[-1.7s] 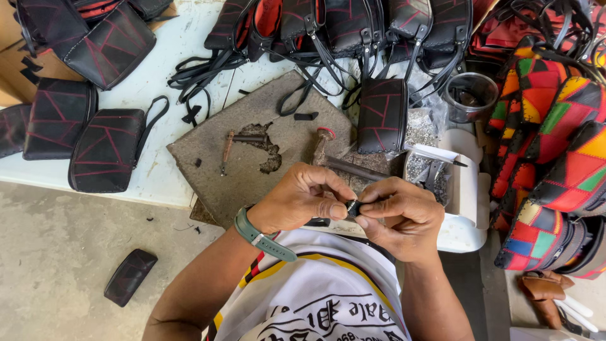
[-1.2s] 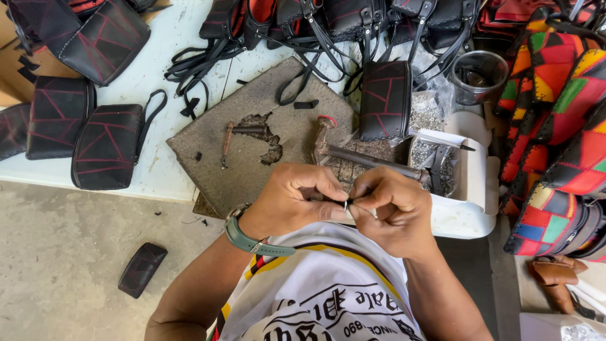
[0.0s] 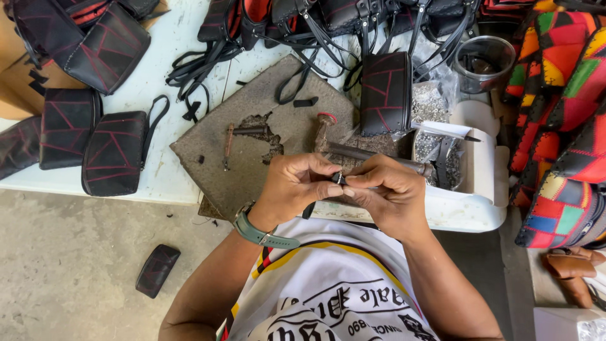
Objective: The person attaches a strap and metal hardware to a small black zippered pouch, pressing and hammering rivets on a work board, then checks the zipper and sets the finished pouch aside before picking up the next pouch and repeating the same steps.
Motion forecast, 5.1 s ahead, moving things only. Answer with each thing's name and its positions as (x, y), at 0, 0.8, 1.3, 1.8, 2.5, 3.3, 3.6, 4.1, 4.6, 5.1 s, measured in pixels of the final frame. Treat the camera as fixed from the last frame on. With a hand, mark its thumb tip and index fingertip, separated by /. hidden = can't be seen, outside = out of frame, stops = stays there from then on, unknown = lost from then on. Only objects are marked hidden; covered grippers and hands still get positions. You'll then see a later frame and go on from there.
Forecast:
black zippered pouch with red stitching: (385, 93) (385, 93) (385, 93) (385, 93) (385, 93) (385, 93) (385, 93) (385, 93) (395, 47) (325, 119)
black wrist strap with metal ring: (338, 180) (342, 182) (335, 187) (335, 186) (344, 175) (342, 203) (345, 197) (375, 198) (393, 203) (364, 193)
clear ballpoint pen: (450, 134) (450, 134) (450, 134) (450, 134) (450, 134) (450, 134) (450, 134) (450, 134) (432, 134) (419, 135)
left hand: (337, 186)/(337, 172) (326, 186)/(332, 171) (331, 194)/(332, 179) (337, 197)/(326, 187) (329, 173)/(329, 181) (326, 207)/(320, 207) (326, 192)/(324, 204) (371, 123)/(350, 126) (409, 91)/(405, 90) (318, 149)/(320, 153)
right hand: (348, 191)/(351, 185) (351, 198)/(365, 177) (347, 195)/(355, 193) (347, 194)/(351, 192) (328, 185)/(336, 165) (342, 211)/(342, 192) (340, 204)/(352, 179) (365, 196)/(373, 189) (404, 162)/(401, 162) (372, 159)/(373, 158)

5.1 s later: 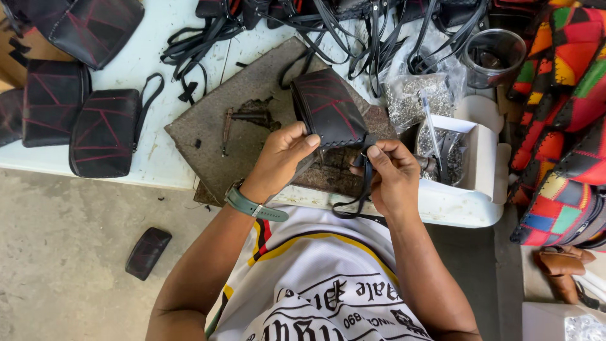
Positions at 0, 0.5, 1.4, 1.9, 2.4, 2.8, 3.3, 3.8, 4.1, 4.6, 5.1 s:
black zippered pouch with red stitching: (329, 107) (334, 115) (328, 113) (325, 115) (323, 114) (314, 114) (311, 123) (304, 112) (296, 102) (323, 112) (312, 101)
black wrist strap with metal ring: (364, 185) (357, 195) (353, 203) (349, 204) (346, 205) (339, 203) (319, 189) (323, 182) (327, 174) (345, 187) (353, 189)
left hand: (319, 138)/(322, 143) (335, 158)/(340, 155) (332, 160)/(329, 162) (335, 162)/(333, 159) (335, 163)/(323, 164) (331, 157)/(327, 158) (304, 138)/(308, 142) (306, 122)/(309, 122) (316, 122)/(303, 130) (328, 139)/(317, 149) (344, 158)/(331, 161)
right hand: (374, 150)/(374, 150) (352, 160)/(352, 163) (342, 163)/(344, 171) (342, 164)/(344, 172) (342, 162)/(345, 171) (332, 158)/(337, 169) (446, 159)/(446, 158) (442, 156)/(443, 152) (452, 152)/(447, 147) (395, 153)/(408, 144) (353, 160)/(381, 146)

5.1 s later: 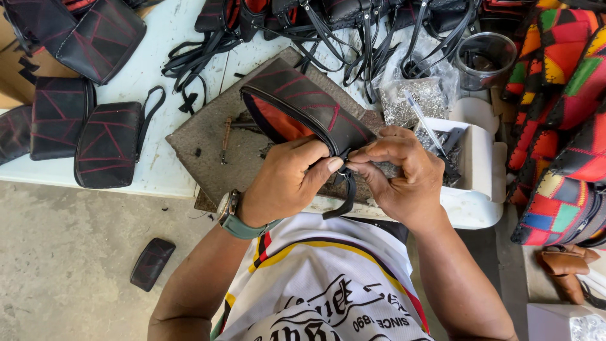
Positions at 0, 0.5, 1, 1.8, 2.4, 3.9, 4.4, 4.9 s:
black zippered pouch with red stitching: (305, 107) (292, 108) (306, 144) (333, 149) (329, 148) (311, 135) stops
black wrist strap with metal ring: (348, 191) (348, 193) (354, 205) (359, 219) (343, 211) (339, 76) (337, 82) (336, 81)
left hand: (339, 162)/(326, 165) (346, 184)/(343, 177) (341, 172)/(333, 181) (314, 150)/(318, 158) (314, 157)/(322, 150) (317, 162)/(315, 158) (316, 158)/(315, 154) (315, 157)/(315, 155)
right hand: (348, 163)/(374, 149) (355, 178)/(360, 149) (355, 178)/(352, 150) (341, 180)/(344, 148) (330, 195)/(336, 158) (324, 160)/(334, 142) (324, 156)/(333, 143) (330, 153)/(338, 145)

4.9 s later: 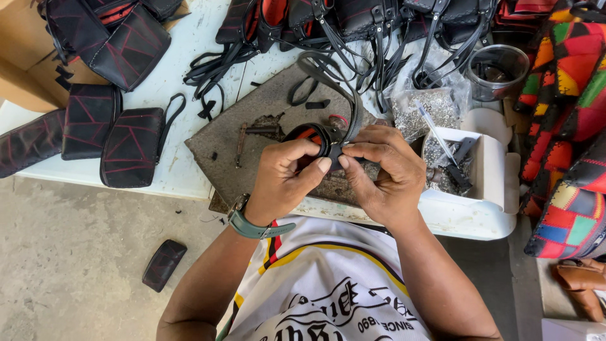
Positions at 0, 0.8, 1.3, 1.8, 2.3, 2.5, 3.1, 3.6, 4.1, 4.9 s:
black zippered pouch with red stitching: (320, 144) (336, 153) (323, 139) (320, 153) (322, 154) (329, 167) (329, 131) (327, 137) stops
black wrist strap with metal ring: (348, 90) (333, 109) (304, 91) (288, 109) (299, 112) (295, 112) (280, 103) (294, 118) (278, 121) (279, 121)
left hand: (327, 162)/(326, 160) (333, 169)/(324, 166) (303, 128)/(298, 127) (292, 128)/(301, 132) (302, 137)/(305, 137) (298, 132)/(299, 136) (314, 148)/(310, 142) (323, 155)/(321, 150) (316, 149)/(316, 151) (322, 151)/(321, 146)
right hand: (341, 159)/(349, 150) (346, 167)/(359, 146) (397, 130)/(416, 106) (450, 170)/(448, 166) (454, 168)/(453, 165) (454, 164)/(459, 156) (363, 159)/(358, 154) (348, 162)/(348, 164) (336, 145)/(339, 150) (340, 137)/(343, 143)

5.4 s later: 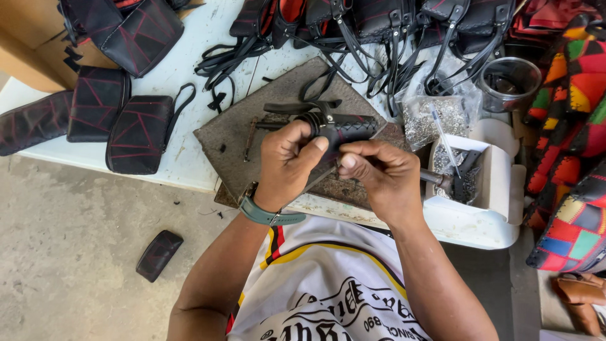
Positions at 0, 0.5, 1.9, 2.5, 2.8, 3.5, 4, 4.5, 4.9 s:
black zippered pouch with red stitching: (336, 135) (340, 136) (337, 145) (337, 148) (347, 140) (353, 138) (355, 138) (352, 138) (346, 136)
black wrist strap with metal ring: (292, 108) (291, 124) (287, 117) (287, 122) (302, 127) (298, 120) (303, 125) (299, 125) (297, 119)
left hand: (325, 139)/(314, 149) (326, 147)/(320, 150) (320, 146)/(317, 149) (323, 147)/(312, 159) (340, 158)/(335, 161) (346, 146)/(341, 149) (347, 151)/(342, 153) (346, 156)/(335, 159) (351, 153)/(344, 157)
right hand: (347, 158)/(345, 149) (348, 159)/(347, 152) (357, 153)/(367, 113) (357, 161)/(375, 128) (360, 154)/(364, 146) (373, 148)/(372, 153) (368, 148)/(370, 155) (361, 155)/(364, 159) (367, 155)/(371, 160)

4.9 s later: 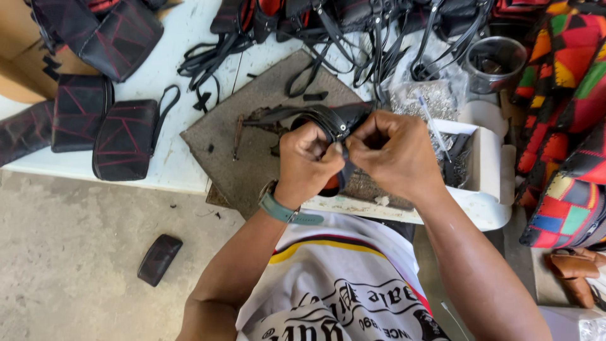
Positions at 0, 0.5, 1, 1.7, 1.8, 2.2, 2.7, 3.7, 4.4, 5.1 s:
black zippered pouch with red stitching: (333, 128) (329, 132) (335, 120) (332, 126) (333, 126) (329, 134) (336, 153) (344, 141) (330, 151) (279, 252)
black wrist strap with metal ring: (282, 114) (281, 112) (290, 117) (284, 126) (283, 127) (282, 131) (288, 131) (289, 137) (296, 134) (315, 218)
left hand: (340, 145)/(333, 149) (327, 132)/(321, 136) (340, 140)/(333, 144) (340, 148)/(331, 144) (341, 152)/(332, 148) (345, 160)/(341, 153) (340, 159)/(335, 160) (355, 172)/(352, 164) (331, 174)/(321, 172) (282, 203)/(282, 204)
right hand: (355, 145)/(359, 150) (356, 143)/(355, 132) (349, 143)/(371, 117) (351, 150)/(373, 126) (350, 152)/(375, 124) (355, 158)/(359, 123) (350, 160)/(359, 129) (365, 166)/(378, 153) (338, 172)/(346, 138) (321, 279)/(305, 255)

